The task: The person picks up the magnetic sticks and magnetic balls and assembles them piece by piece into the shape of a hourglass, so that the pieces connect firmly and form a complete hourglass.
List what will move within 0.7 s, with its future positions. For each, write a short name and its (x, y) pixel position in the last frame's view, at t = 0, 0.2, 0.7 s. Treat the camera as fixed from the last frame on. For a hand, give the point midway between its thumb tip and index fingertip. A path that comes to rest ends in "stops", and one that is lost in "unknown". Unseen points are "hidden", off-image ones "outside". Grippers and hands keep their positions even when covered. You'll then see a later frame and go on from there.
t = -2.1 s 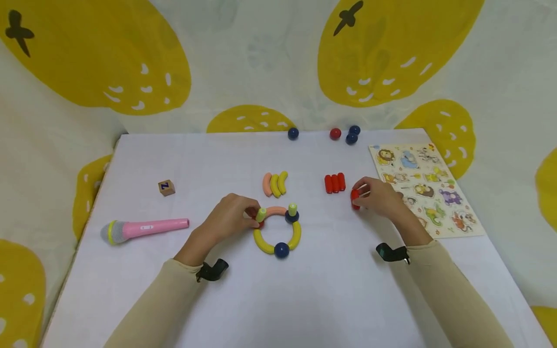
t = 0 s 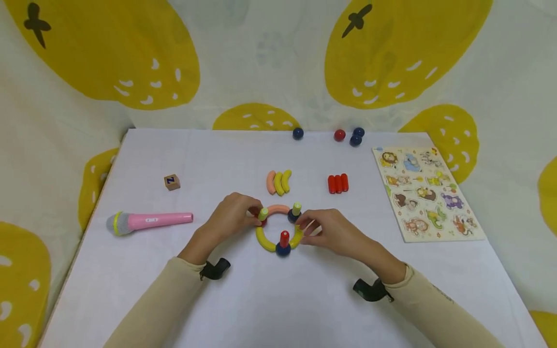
right hand: (305, 235) (330, 204) (345, 142)

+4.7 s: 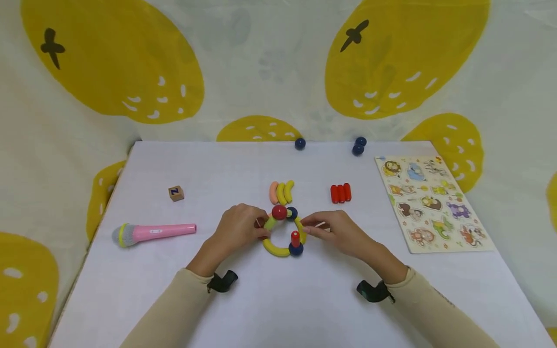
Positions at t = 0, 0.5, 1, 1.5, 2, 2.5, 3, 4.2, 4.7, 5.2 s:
magnetic ring assembly of curved sticks and balls: (284, 233) (283, 233) (283, 234) (283, 238) (283, 240) stops
red magnetic stick: (295, 239) (291, 236) (291, 236) (286, 243) (283, 246) stops
red magnetic ball: (279, 213) (280, 212) (286, 222) (284, 226) stops
red magnetic stick: (347, 191) (347, 191) (347, 191) (347, 191) (348, 192) (355, 196) (310, 208) (299, 222) stops
left hand: (275, 230) (275, 229) (277, 236) (277, 232) (278, 230) (279, 227) (291, 233) (299, 232) stops
right hand: (307, 229) (298, 242) (299, 241) (346, 195) (353, 188) (357, 193) (316, 207) (332, 209) (346, 193) (348, 191)

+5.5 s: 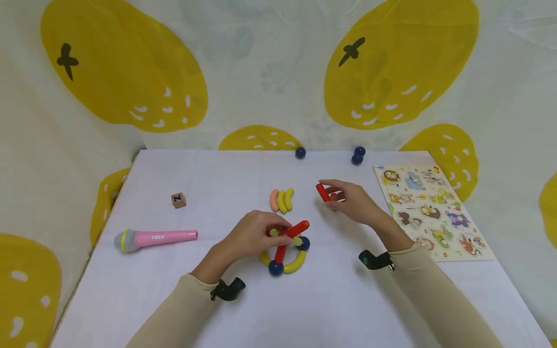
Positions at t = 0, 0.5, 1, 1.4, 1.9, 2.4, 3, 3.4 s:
red magnetic stick: (323, 193) (292, 214) (279, 217) (265, 222) (273, 227) (273, 228) stops
left hand: (298, 238) (287, 211) (280, 216) (267, 222) (278, 228) stops
right hand: (328, 194) (299, 217) (302, 220) (310, 222) (310, 228) (309, 227) (314, 176) (305, 157)

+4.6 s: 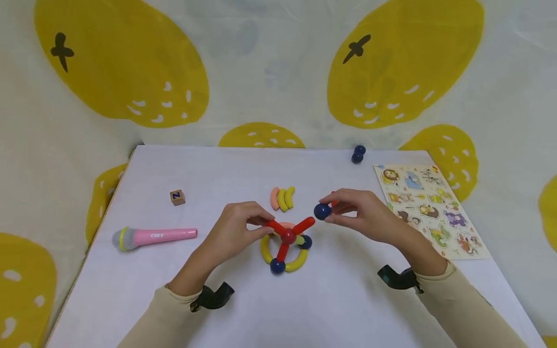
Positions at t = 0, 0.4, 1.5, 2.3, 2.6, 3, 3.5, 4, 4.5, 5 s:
red magnetic stick: (283, 252) (283, 252) (283, 252) (282, 246) (283, 247) (280, 245) (274, 237) (270, 233) (267, 230) (278, 246)
red magnetic ball: (288, 237) (288, 237) (288, 237) (287, 235) (287, 236) (286, 234) (285, 229) (282, 229) (279, 228) (287, 238)
red magnetic stick: (303, 226) (303, 226) (303, 226) (295, 222) (295, 223) (296, 221) (297, 223) (292, 227) (288, 227) (299, 229)
red magnetic stick: (277, 228) (278, 226) (280, 224) (278, 224) (278, 224) (279, 220) (285, 213) (289, 213) (289, 213) (285, 221)
dark blue magnetic ball: (322, 211) (314, 211) (309, 210) (307, 211) (308, 211) (309, 211) (312, 220) (308, 229) (303, 229) (315, 223)
dark blue magnetic ball: (357, 158) (357, 158) (357, 158) (354, 160) (353, 167) (342, 164) (300, 182) (293, 193) (298, 194) (281, 199)
left hand: (279, 228) (281, 224) (285, 222) (289, 239) (293, 242) (290, 239) (290, 234) (287, 232) (284, 230) (292, 242)
right hand: (328, 214) (320, 215) (346, 181) (361, 162) (358, 170) (344, 167) (306, 186) (300, 197) (304, 197) (291, 200)

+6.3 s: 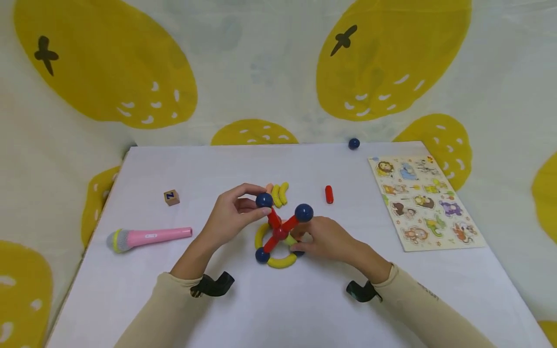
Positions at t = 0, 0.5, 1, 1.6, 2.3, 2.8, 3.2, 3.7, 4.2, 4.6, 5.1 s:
red magnetic stick: (290, 223) (290, 223) (290, 223) (290, 223) (290, 223) (290, 223) (278, 216) (281, 213) (279, 208) (275, 205) (276, 204)
dark blue magnetic ball: (304, 213) (304, 213) (304, 213) (304, 213) (304, 213) (304, 213) (292, 199) (291, 194) (282, 187) (271, 186) (273, 184)
dark blue magnetic ball: (264, 201) (249, 207) (249, 207) (249, 206) (251, 205) (251, 205) (252, 206) (252, 208) (252, 215) (247, 223) (248, 218)
yellow curved magnetic stick: (283, 192) (283, 192) (282, 196) (296, 182) (260, 187) (262, 186) (264, 186) (268, 190) (261, 192) (252, 196) (255, 194)
left hand: (273, 202) (257, 209) (256, 208) (256, 206) (257, 204) (262, 200) (262, 199) (264, 200) (255, 187) (257, 192) (259, 189)
right hand: (295, 242) (297, 209) (294, 194) (306, 182) (273, 185) (276, 183) (297, 197) (296, 192) (287, 185) (282, 179) (331, 189)

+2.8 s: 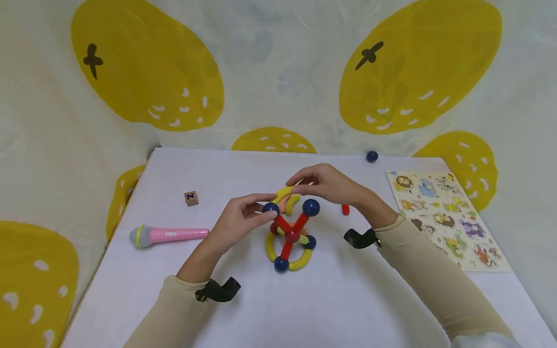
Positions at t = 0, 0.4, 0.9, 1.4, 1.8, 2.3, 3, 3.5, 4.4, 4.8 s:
red magnetic stick: (300, 222) (303, 222) (303, 220) (299, 215) (294, 212) stops
red magnetic stick: (346, 209) hidden hidden hidden hidden (346, 204) (323, 220) (309, 222) stops
dark blue magnetic ball: (311, 208) (311, 207) (309, 201) (301, 194) (290, 193) stops
dark blue magnetic ball: (271, 210) (271, 211) (272, 213) (270, 219) (266, 227) (267, 222) stops
yellow curved magnetic stick: (282, 192) (285, 192) (289, 197) (281, 198) (272, 202) stops
left hand: (282, 206) (281, 204) (284, 205) (275, 193) stops
right hand: (296, 190) (315, 205) (314, 200) (306, 192) (302, 187) (347, 199) (327, 222) (310, 227) (307, 230) (305, 227)

